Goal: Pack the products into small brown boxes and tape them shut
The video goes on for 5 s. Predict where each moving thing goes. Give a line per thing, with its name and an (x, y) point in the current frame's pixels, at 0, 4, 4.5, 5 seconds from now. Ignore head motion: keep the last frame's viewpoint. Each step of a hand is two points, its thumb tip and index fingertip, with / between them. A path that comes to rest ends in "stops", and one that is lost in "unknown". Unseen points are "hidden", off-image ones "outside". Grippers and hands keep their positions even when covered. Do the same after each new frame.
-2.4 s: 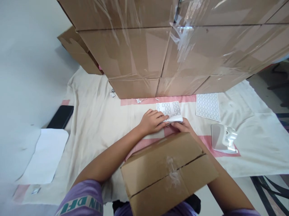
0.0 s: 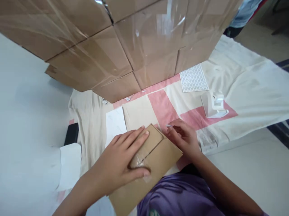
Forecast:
left hand: (149, 171)/(151, 133) (118, 111)/(118, 106) (113, 102)/(116, 98) (103, 98)/(107, 99)
right hand: (168, 128)/(168, 127) (46, 93)/(40, 87) (34, 65)/(35, 60) (54, 79)/(50, 62)

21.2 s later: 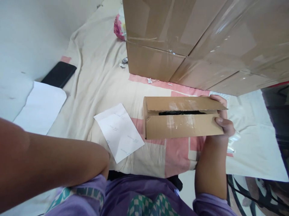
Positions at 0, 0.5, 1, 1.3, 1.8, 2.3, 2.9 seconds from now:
white label sheet: (119, 132) (119, 132) (119, 132) (119, 132) (129, 96) (135, 92) (139, 85)
right hand: (213, 120)/(211, 97) (226, 110)/(209, 106) (211, 111)/(209, 107) (214, 110)/(210, 107) stops

